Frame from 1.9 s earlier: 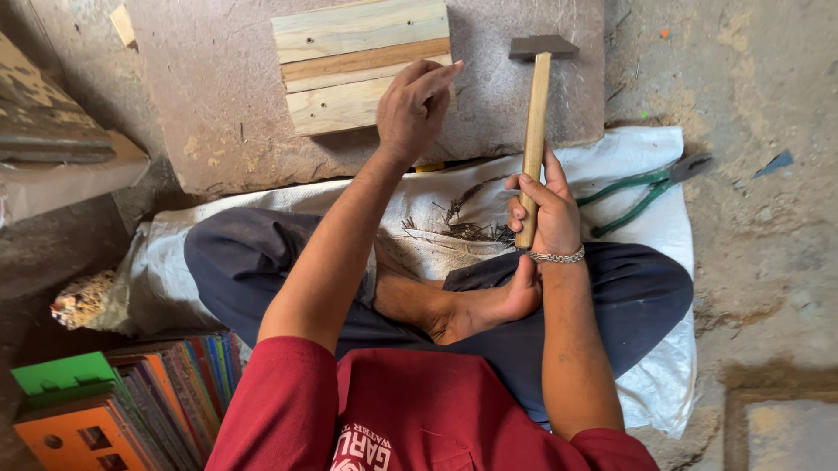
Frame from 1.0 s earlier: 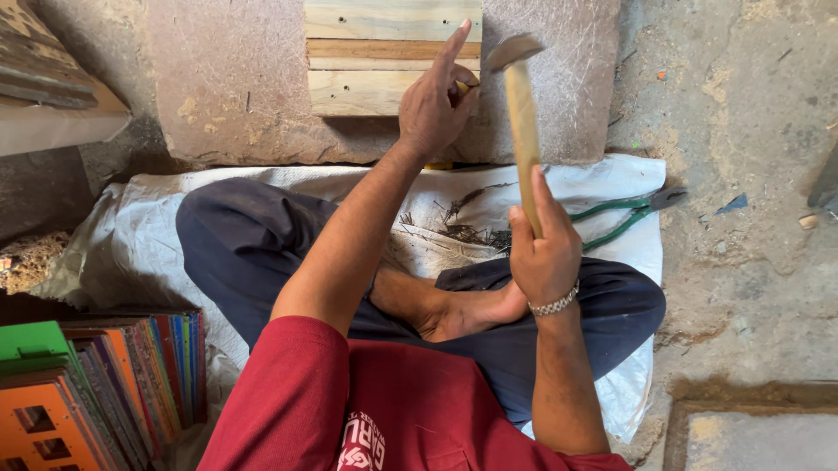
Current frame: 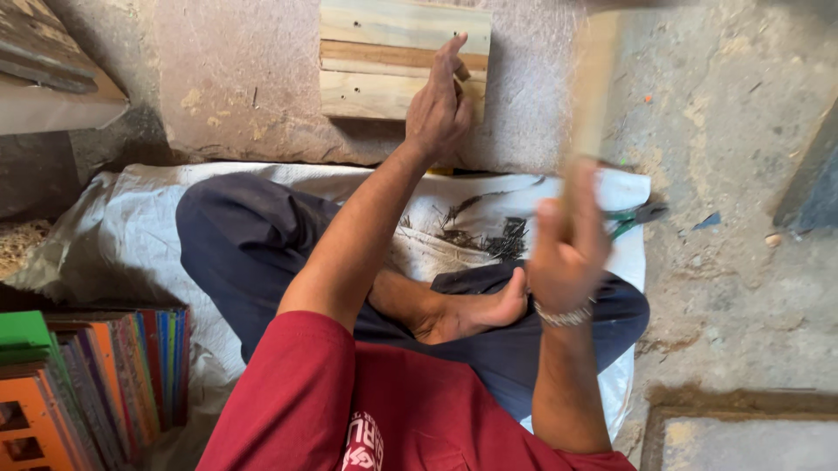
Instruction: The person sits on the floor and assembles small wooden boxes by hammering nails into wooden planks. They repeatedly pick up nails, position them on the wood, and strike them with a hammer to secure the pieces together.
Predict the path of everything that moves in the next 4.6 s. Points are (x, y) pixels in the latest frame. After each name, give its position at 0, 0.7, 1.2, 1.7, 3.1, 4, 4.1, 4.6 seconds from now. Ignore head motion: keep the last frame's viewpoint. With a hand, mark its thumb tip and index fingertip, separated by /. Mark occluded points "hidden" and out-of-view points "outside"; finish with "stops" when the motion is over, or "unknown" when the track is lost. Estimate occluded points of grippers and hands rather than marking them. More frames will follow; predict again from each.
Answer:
wooden-handled hammer: (589, 98) (735, 277) (514, 159) (465, 205) (505, 218) (540, 124) (534, 121) (529, 146)
wooden box with striped plank top: (403, 60) (403, 60) (403, 60) (425, 67) (437, 74) (403, 94) stops
left hand: (460, 97)/(459, 33) (460, 81)/(461, 38) (458, 80)/(461, 41) (382, 54)/(352, 21) (398, 57)/(358, 11) (439, 56)/(421, 21) (446, 50)/(431, 32) (457, 42)/(445, 33)
right hand: (553, 206)/(590, 172) (573, 239)/(622, 227) (482, 225)/(517, 195) (449, 255)/(474, 217) (485, 258)/(516, 225) (502, 171)/(525, 142) (477, 165)/(504, 128) (462, 155)/(492, 125)

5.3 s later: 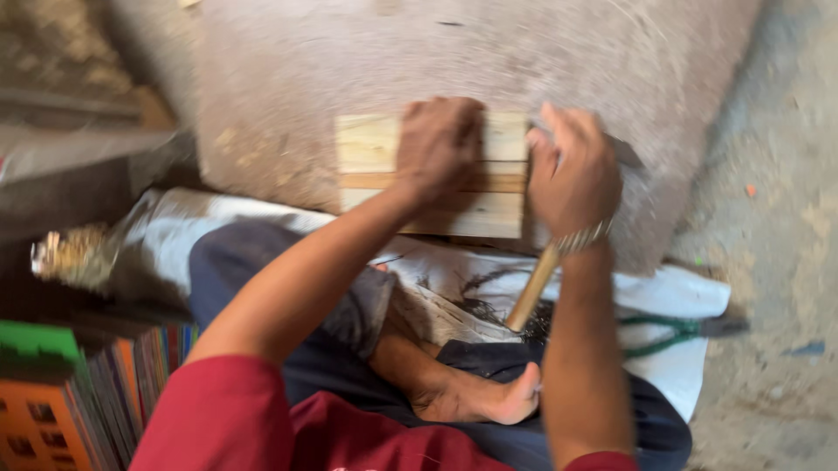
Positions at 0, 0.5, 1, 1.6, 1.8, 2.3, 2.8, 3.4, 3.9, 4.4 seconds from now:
wooden-handled hammer: (558, 238) (558, 238) (558, 238) (558, 238) (558, 238) (558, 238) (558, 238) (558, 238) (572, 215) (494, 180)
wooden box with striped plank top: (431, 175) (414, 179) stops
small dark nail: hidden hidden hidden hidden hidden hidden (479, 91) (470, 99) (478, 102) (464, 103)
left hand: (479, 116)/(478, 110) (466, 125)/(446, 76) (495, 314)/(498, 307) (487, 328)/(498, 313) (494, 319)/(499, 310) (471, 200)/(474, 196) (470, 106)/(474, 95) (473, 98)/(476, 94) (475, 101)/(483, 91) (479, 105)/(450, 42)
right hand: (532, 144)/(541, 126) (504, 116)/(512, 103) (512, 112)/(519, 101) (502, 121)/(501, 105) (502, 121)/(501, 104) (509, 126)/(506, 112) (503, 113)/(504, 97) (538, 152)/(551, 112) (561, 252)/(553, 232) (490, 255)/(520, 207)

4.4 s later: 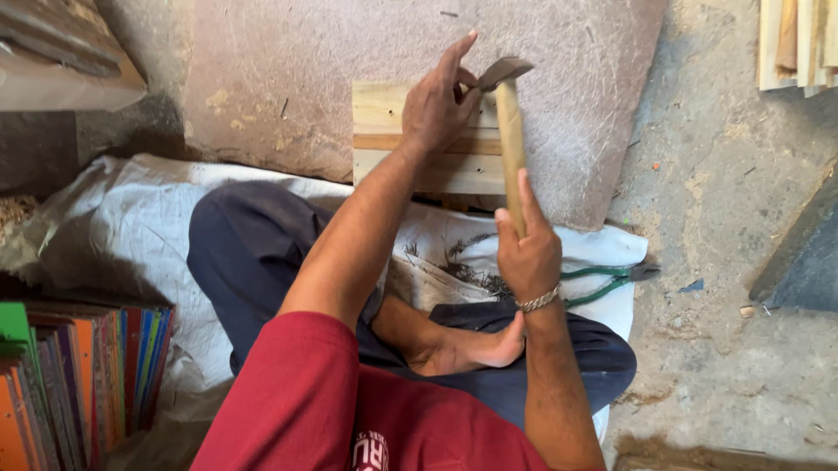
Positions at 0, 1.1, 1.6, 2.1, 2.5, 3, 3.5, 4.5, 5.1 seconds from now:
wooden-handled hammer: (512, 144) (575, 111) (537, 117) (560, 201) (554, 210) (540, 201) (582, 225) stops
small dark nail: hidden hidden hidden hidden hidden hidden (477, 252) (418, 90) (425, 93)
left hand: (480, 91)/(470, 30) (459, 88)/(459, 32) (458, 78)/(455, 44) (462, 80)/(459, 42) (473, 240)/(473, 229) (466, 279)/(466, 277) (468, 250)/(468, 247) (418, 91)/(421, 74) (422, 97)/(425, 76)
right hand: (503, 209)/(530, 168) (546, 206)/(577, 173) (506, 214)/(537, 187) (522, 250)/(564, 228) (530, 235)/(557, 213) (513, 227)/(536, 206) (490, 264)/(495, 251) (442, 106)/(441, 96) (524, 184)/(548, 165)

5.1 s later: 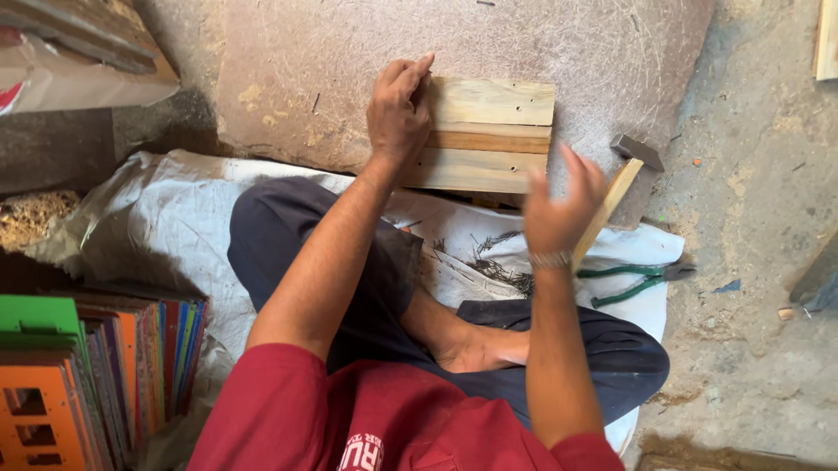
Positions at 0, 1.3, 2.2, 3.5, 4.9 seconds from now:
wooden-handled hammer: (608, 207) (466, 120) (538, 109) (496, 117) (596, 214)
left hand: (426, 80)/(429, 57) (423, 83)/(394, 29) (411, 87)/(388, 40) (406, 84)/(394, 47) (510, 293)/(508, 290)
right hand: (534, 172)/(560, 151) (457, 190)/(479, 140) (477, 194)/(504, 165) (454, 191)/(473, 154) (585, 253)/(625, 239)

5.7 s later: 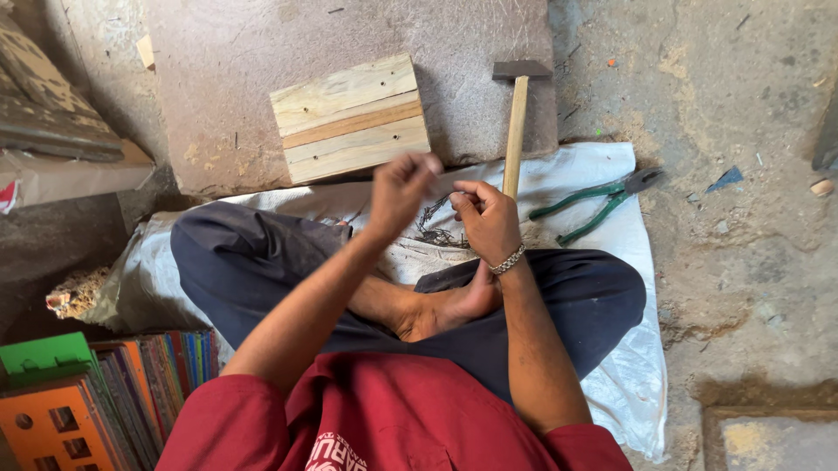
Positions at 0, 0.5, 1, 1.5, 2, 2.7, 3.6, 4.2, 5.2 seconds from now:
wooden-handled hammer: (515, 140) (515, 140) (515, 140) (520, 144) (468, 100) (467, 86) (457, 122) (496, 108) (510, 136)
left hand: (431, 163)/(433, 162) (406, 65)/(408, 55) (411, 64)/(414, 49) (408, 71)/(412, 58) (418, 78)/(381, 23) (422, 77)/(375, 18) (392, 78)/(366, 27) (394, 76)/(368, 34) (462, 248)/(460, 244)
right hand: (453, 194)/(454, 187) (444, 186)/(451, 174) (477, 164)/(487, 154) (502, 173)/(509, 158) (448, 171)/(463, 125) (458, 160)/(471, 114) (449, 170)/(458, 142) (470, 179)/(483, 140) (490, 172)/(515, 140)

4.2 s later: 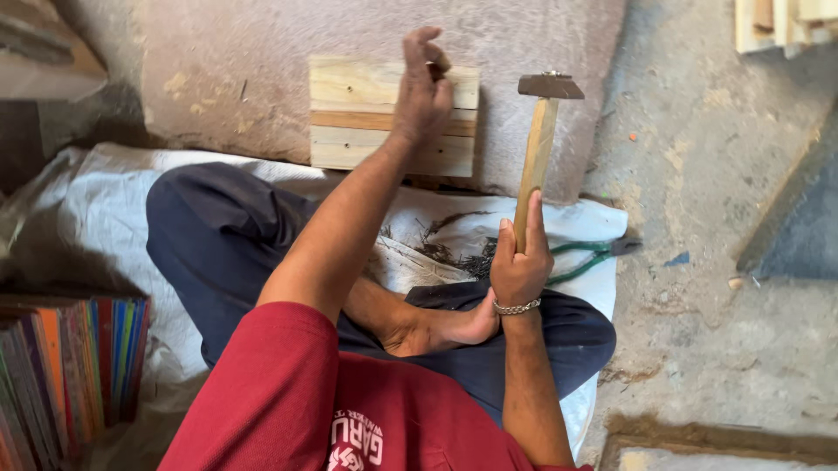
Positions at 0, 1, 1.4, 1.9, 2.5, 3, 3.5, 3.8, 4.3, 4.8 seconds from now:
wooden-handled hammer: (537, 157) (524, 178) (525, 174) (526, 170) (527, 171) (528, 174) (537, 167) (508, 167) (518, 162) (507, 164)
left hand: (440, 84)/(435, 34) (453, 274)/(451, 269) (453, 203)/(460, 193) (471, 113)/(474, 112) (465, 106)/(465, 110) (469, 109)/(471, 111) (464, 111)/(468, 115) (466, 110)/(467, 116) (465, 117)/(471, 116) (452, 108)/(454, 89)
right hand: (505, 223)/(536, 194) (512, 215)/(536, 187) (515, 210)/(539, 186) (523, 206)/(545, 182) (520, 203)/(544, 180) (524, 205)/(545, 180) (515, 234)/(548, 204) (501, 240)/(524, 205) (503, 234)/(525, 198) (498, 230)/(518, 196)

